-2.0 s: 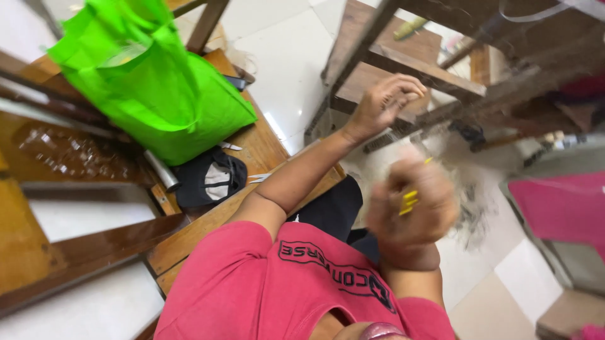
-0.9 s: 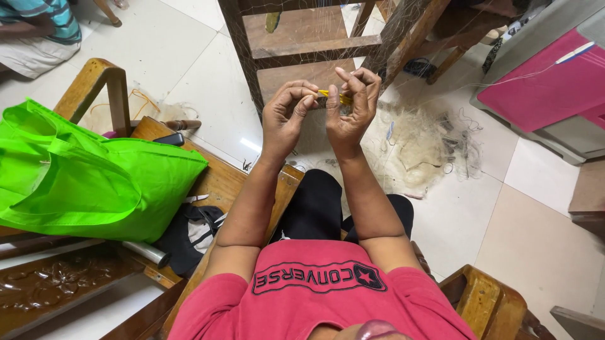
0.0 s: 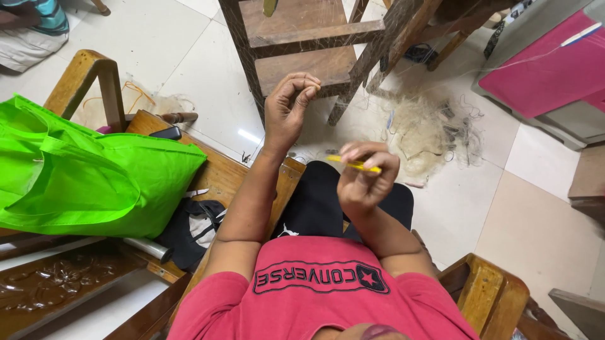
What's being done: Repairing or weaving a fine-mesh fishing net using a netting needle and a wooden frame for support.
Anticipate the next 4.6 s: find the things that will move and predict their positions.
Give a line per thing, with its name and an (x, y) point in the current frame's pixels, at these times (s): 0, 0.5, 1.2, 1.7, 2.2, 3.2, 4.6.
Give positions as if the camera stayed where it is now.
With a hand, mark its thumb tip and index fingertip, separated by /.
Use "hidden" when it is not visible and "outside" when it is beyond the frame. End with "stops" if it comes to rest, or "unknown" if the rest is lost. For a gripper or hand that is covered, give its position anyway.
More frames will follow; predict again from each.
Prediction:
yellow netting needle: (355, 164) (311, 197) (302, 211) (284, 208) (337, 154) (407, 69) (548, 72)
fine-mesh fishing net: (350, 49) (347, 52) (346, 56) (352, 58) (343, 58) (350, 66) (342, 63)
left hand: (314, 86)/(319, 90) (314, 84)/(317, 86) (314, 85)/(319, 87) (320, 92)/(322, 88) (311, 92)/(317, 88) (319, 101)/(321, 105) (297, 91)/(299, 93)
right hand: (369, 169)/(361, 163) (303, 190)/(297, 175) (279, 216)/(276, 219) (235, 241)/(230, 238) (292, 169)/(300, 159) (372, 98)/(372, 88) (553, 16)/(555, 23)

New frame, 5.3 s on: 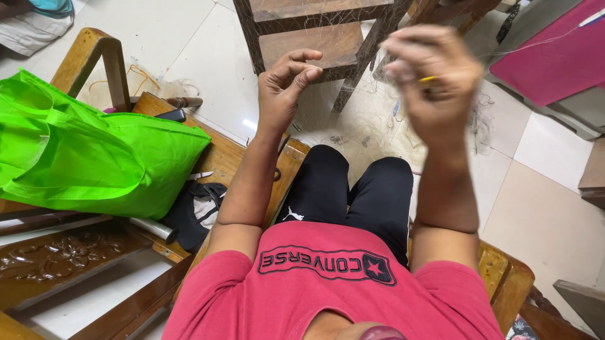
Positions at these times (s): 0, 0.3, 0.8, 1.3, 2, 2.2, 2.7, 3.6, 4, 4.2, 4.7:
yellow netting needle: (430, 80) (363, 83) (352, 80) (360, 68) (346, 77) (349, 86) (348, 88) (347, 91) (348, 91) (350, 81) (356, 49)
fine-mesh fishing net: (352, 36) (350, 35) (347, 32) (348, 20) (357, 11) (364, 17) (369, 24) (354, 30) (353, 29) (351, 24) (350, 21)
left hand: (317, 71)/(320, 72) (322, 75)/(324, 72) (322, 74)/(323, 73) (324, 55)/(324, 44) (328, 61)/(331, 59) (334, 63)/(337, 60) (333, 64)/(335, 63) (322, 74)/(330, 67) (324, 68)/(326, 66) (319, 63)/(323, 63) (316, 59)/(320, 62)
right hand: (388, 58)/(385, 43) (327, 77)/(331, 63) (327, 66)/(329, 69) (338, 48)/(339, 55) (330, 59)/(332, 60) (335, 66)/(333, 68) (335, 70)/(334, 70) (329, 73)/(330, 72) (326, 71)/(328, 71) (326, 67)/(326, 68) (352, 59)/(337, 60)

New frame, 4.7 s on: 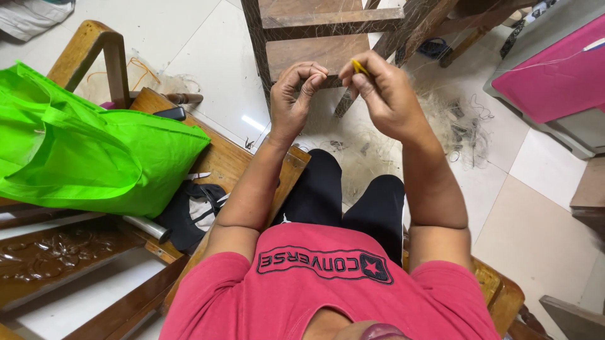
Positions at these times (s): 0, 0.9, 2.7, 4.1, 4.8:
yellow netting needle: (361, 69) (415, 72) hidden (356, 92) (348, 99)
fine-mesh fishing net: (357, 40) (353, 39) (358, 48) (351, 29) (344, 36)
left hand: (320, 75)/(324, 78) (313, 91)/(325, 100) (298, 71)/(304, 71) (311, 84)/(314, 78) (321, 89)/(325, 82)
right hand: (356, 79)/(341, 78) (470, 64)/(467, 85) (540, 134)/(546, 120) (338, 72)/(338, 80) (311, 101)/(318, 67)

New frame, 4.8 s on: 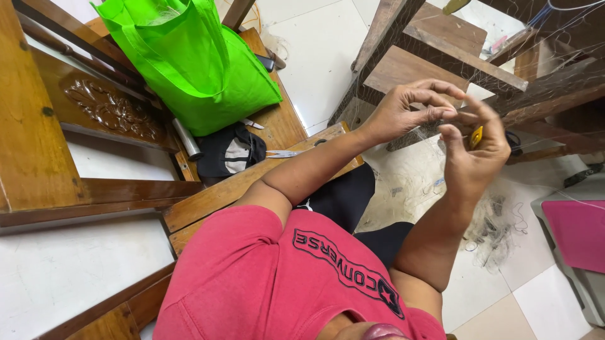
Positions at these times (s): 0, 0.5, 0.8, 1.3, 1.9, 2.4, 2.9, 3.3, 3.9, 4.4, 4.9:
yellow netting needle: (476, 137) (465, 141) (465, 139) (480, 140) (477, 136) (475, 141) (460, 138) (457, 139) (463, 136) (475, 139) (511, 86)
fine-mesh fishing net: (510, 83) (504, 84) (503, 86) (505, 84) (501, 82) (498, 91) (500, 101) (501, 102) (499, 98) (504, 96) (486, 101)
left hand: (450, 116)/(456, 112) (446, 112)/(452, 112) (447, 115)/(451, 114) (442, 109)/(445, 107) (446, 106)/(453, 103) (446, 116)/(450, 110) (440, 114)/(452, 107) (443, 115)/(450, 107) (445, 105)/(448, 105) (450, 106)/(449, 109) (450, 108)/(448, 109)
right hand: (442, 120)/(465, 96) (456, 108)/(455, 112) (461, 111)/(458, 117) (474, 114)/(470, 118) (468, 109)/(462, 116) (468, 114)/(464, 119) (454, 115)/(452, 116) (449, 115)/(448, 117) (449, 111)/(449, 112) (462, 114)/(460, 115) (521, 97)/(512, 76)

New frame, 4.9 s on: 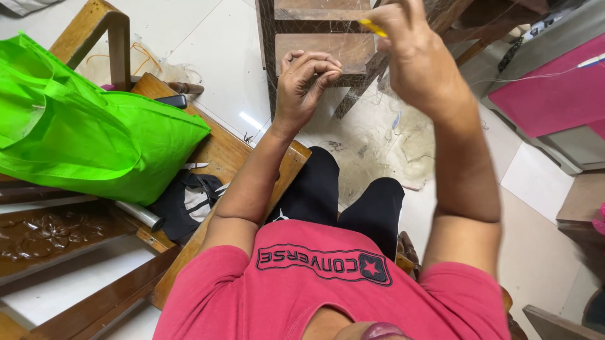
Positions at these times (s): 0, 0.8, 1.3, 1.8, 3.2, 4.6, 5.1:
yellow netting needle: (376, 29) (351, 67) (353, 80) (401, 116) (301, 185) (372, 79) (355, 75)
fine-mesh fishing net: (364, 52) (366, 83) (360, 99) hidden (376, 68) (369, 43) (364, 39)
right hand: (391, 34)/(371, 20) (355, 58)/(356, 60) (360, 89)/(350, 91) (418, 125)/(426, 121) (282, 175)/(266, 159) (366, 62)/(370, 46) (358, 65)/(359, 48)

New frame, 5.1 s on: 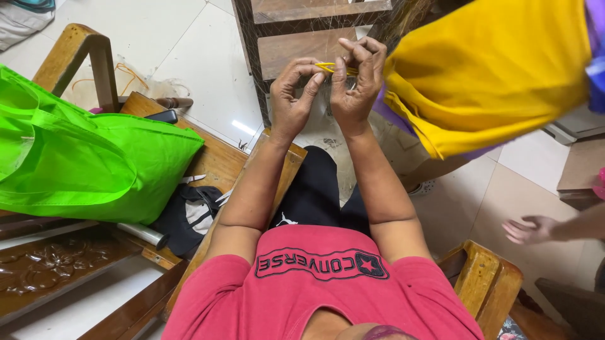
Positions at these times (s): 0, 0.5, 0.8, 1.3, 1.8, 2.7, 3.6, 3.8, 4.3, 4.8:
yellow netting needle: (340, 69) (334, 71) (367, 95) (362, 57) (336, 97) (388, 127) (324, 194) (320, 197) (336, 207) (380, 58)
fine-mesh fishing net: (345, 32) (350, 38) (347, 40) (345, 36) (358, 46) (354, 46) (349, 51) (348, 52) (356, 52) (350, 47)
right hand: (342, 59)/(341, 41) (339, 77)/(338, 73) (381, 104)/(378, 104) (341, 65)/(324, 59) (334, 110)/(324, 104) (381, 131)/(372, 130) (300, 200)/(295, 193) (297, 203)/(293, 199) (307, 215)/(294, 208) (389, 68)/(373, 39)

